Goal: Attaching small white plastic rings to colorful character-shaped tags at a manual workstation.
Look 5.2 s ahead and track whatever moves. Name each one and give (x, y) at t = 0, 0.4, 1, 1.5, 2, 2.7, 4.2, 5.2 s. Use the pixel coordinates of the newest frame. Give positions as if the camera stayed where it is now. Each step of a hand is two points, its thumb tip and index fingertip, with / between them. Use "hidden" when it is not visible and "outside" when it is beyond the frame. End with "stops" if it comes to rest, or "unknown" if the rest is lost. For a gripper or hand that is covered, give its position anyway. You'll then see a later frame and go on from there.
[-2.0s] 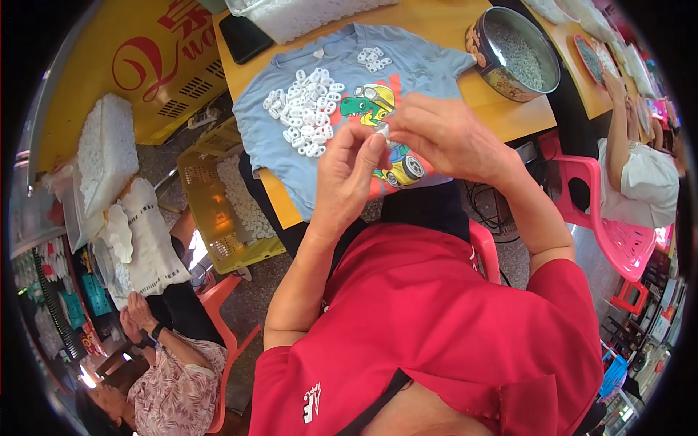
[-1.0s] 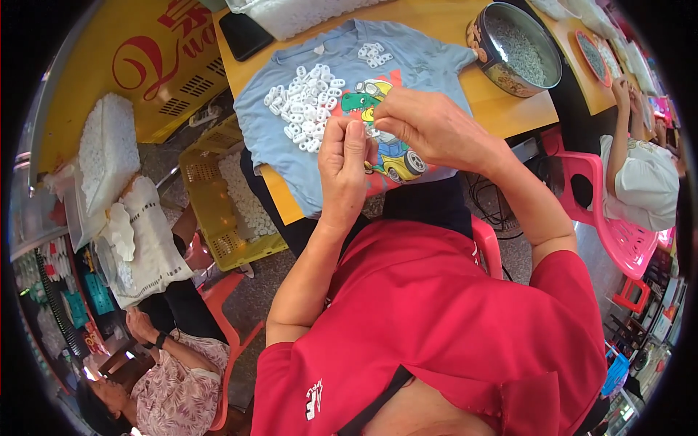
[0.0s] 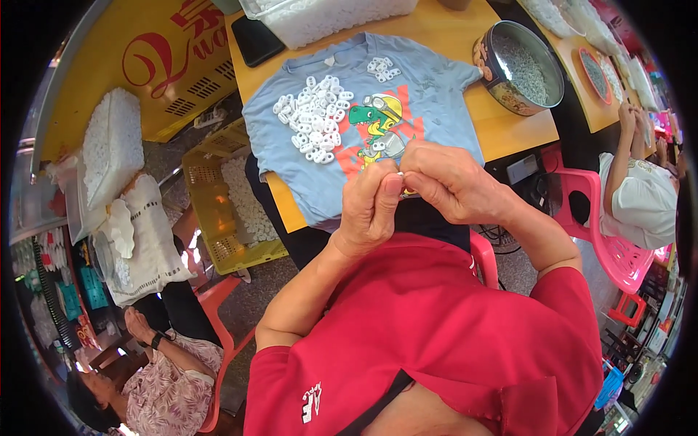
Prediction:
white plastic oval shell: (400, 174) (349, 156) (317, 140) hidden hidden (500, 176) hidden hidden
left hand: (397, 174)/(397, 180) (346, 158)/(354, 166) (303, 140)/(318, 146) (333, 123)/(348, 119) (400, 145)/(394, 147) (498, 171)/(496, 168) (474, 133)/(464, 138) (507, 132)/(499, 137)
right hand: (407, 181)/(413, 180) (373, 127)/(378, 128) (357, 97)/(351, 89) (376, 123)/(368, 97) (408, 128)/(408, 73) (439, 84)/(457, 24) (434, 97)/(438, 75) (455, 96)/(455, 61)

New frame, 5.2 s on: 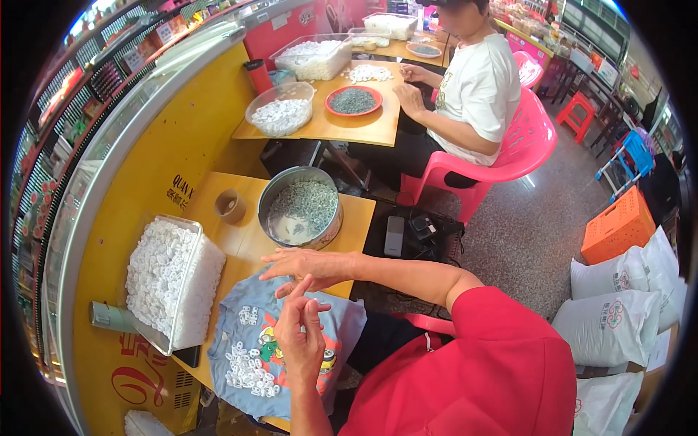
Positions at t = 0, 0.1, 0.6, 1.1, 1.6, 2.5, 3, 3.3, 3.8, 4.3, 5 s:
left hand: (312, 300)/(315, 303) (321, 298)/(321, 301) (365, 282)/(360, 282) (412, 232)/(407, 235) (422, 204)/(417, 207) (432, 220)/(427, 224) (432, 234)/(426, 238) (429, 243)/(424, 245) (422, 247)/(423, 243) (417, 249)/(419, 249) (405, 250)/(404, 259)
right hand: (284, 298)/(264, 277) (286, 297)/(265, 275) (309, 257)/(293, 231) (363, 186)/(366, 165) (373, 181)/(374, 165) (378, 180)/(376, 172) (374, 188)/(371, 179) (373, 188)/(370, 180) (388, 158)/(377, 172) (376, 158)/(368, 169) (424, 160)/(413, 164)

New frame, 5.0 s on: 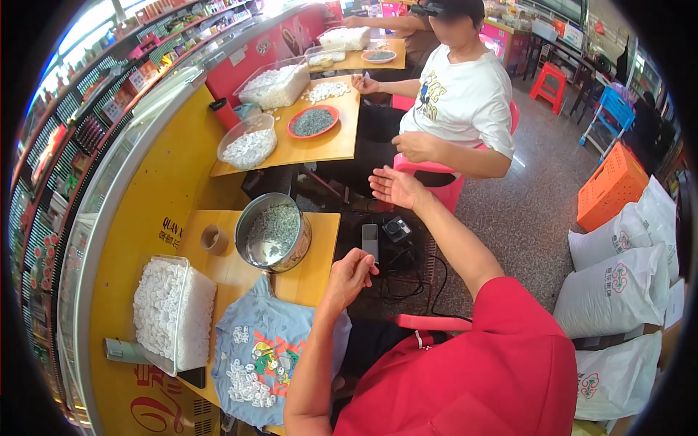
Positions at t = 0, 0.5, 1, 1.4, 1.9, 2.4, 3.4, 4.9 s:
white plastic oval shell: hidden hidden hidden (265, 362) (263, 370) (267, 374) (262, 404) (240, 379)
left hand: (370, 255)/(372, 263) (320, 275)/(327, 281) (285, 344)/(288, 343) (263, 366)/(264, 361) (262, 375)/(266, 373) (269, 378)/(279, 375) (264, 406)/(268, 402) (241, 383)/(248, 378)
right hand: (384, 165)/(374, 171) (333, 217)/(328, 227) (294, 315)/(294, 311) (271, 355)/(269, 353) (269, 364)/(265, 359) (272, 370)/(270, 365) (250, 362)/(252, 358) (236, 362)/(234, 364)

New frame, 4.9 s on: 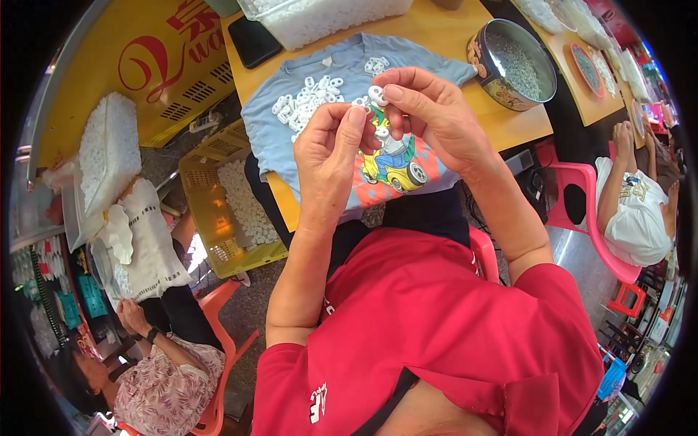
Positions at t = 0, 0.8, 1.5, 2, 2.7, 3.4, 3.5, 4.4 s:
white plastic oval shell: (361, 105) (358, 105) (354, 111) (353, 134) hidden hidden hidden hidden
white plastic oval cover: (377, 95) (363, 100) (356, 107) (354, 132) hidden hidden hidden hidden
left hand: (358, 110)/(367, 115) (358, 111)/(364, 115) (358, 123)/(360, 134) (353, 144)/(364, 91) (277, 170)/(245, 127) (247, 207)/(242, 204) (247, 206)/(242, 202) (245, 189)/(232, 181)
right hand: (393, 87)/(375, 83) (375, 102)/(366, 91) (371, 113)/(364, 97) (370, 133)/(356, 121) (314, 141)/(304, 130) (238, 240)/(210, 238) (240, 248)/(212, 246) (254, 300)/(220, 311)

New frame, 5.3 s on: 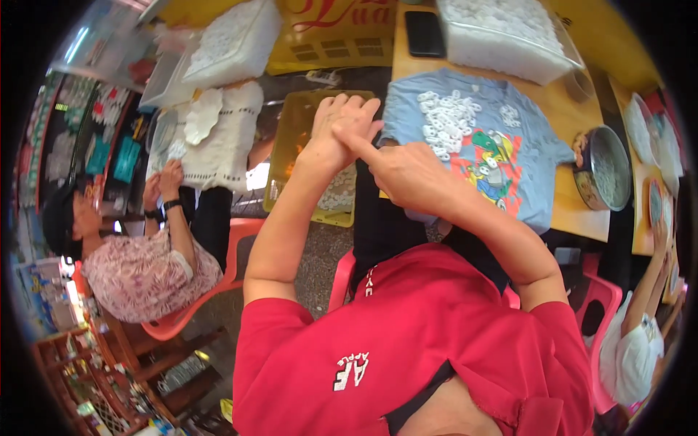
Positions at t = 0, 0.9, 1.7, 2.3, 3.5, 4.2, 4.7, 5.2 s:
white plastic oval shell: hidden hidden (491, 160) (491, 160) (484, 134) (506, 162) (509, 168) (511, 174)
left hand: (376, 122)/(370, 105) (546, 254)/(576, 231) (473, 231)/(476, 225) (478, 175)/(483, 170) (474, 132)/(475, 131) (499, 163)/(499, 154) (505, 174)/(506, 173) (504, 182)/(503, 178)
right hand: (376, 168)/(347, 130) (508, 205)/(508, 200) (505, 173)/(505, 167) (500, 158)/(503, 156) (491, 142)/(486, 141) (508, 169)/(503, 171) (510, 186)/(520, 176) (513, 180)/(512, 178)

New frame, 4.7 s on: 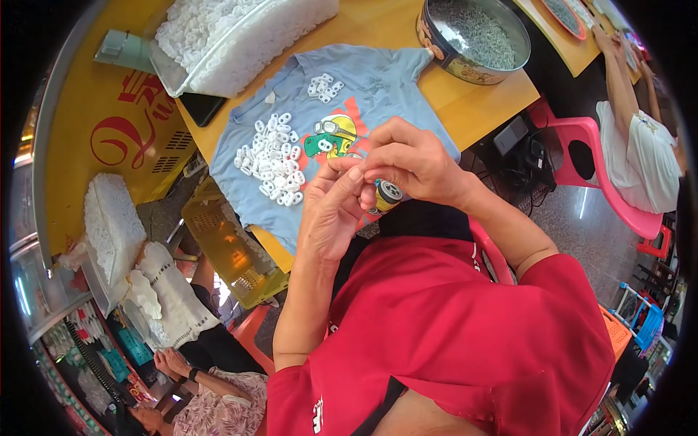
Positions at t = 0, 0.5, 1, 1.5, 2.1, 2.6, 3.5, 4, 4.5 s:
white plastic oval shell: (353, 164) (362, 164) (344, 169) (347, 173) (337, 175) (337, 178) (339, 177) (341, 173) (351, 160)
tiny metal spring: hidden hidden hidden hidden hidden hidden hidden (399, 93) (356, 151)
left hand: (355, 171)/(358, 164) (365, 172)/(364, 166) (339, 176)/(341, 168) (341, 179)/(343, 172) (332, 181)/(335, 174) (332, 182)/(334, 175) (334, 181)/(336, 175) (336, 177)/(338, 170) (349, 163)/(349, 156)
right hand: (372, 175)/(371, 160) (372, 162)/(371, 159) (390, 97)/(386, 91) (381, 99)/(379, 95) (396, 96)/(393, 88) (405, 128)/(406, 119) (406, 127)/(408, 120) (407, 96)/(406, 90) (368, 149)/(359, 143)

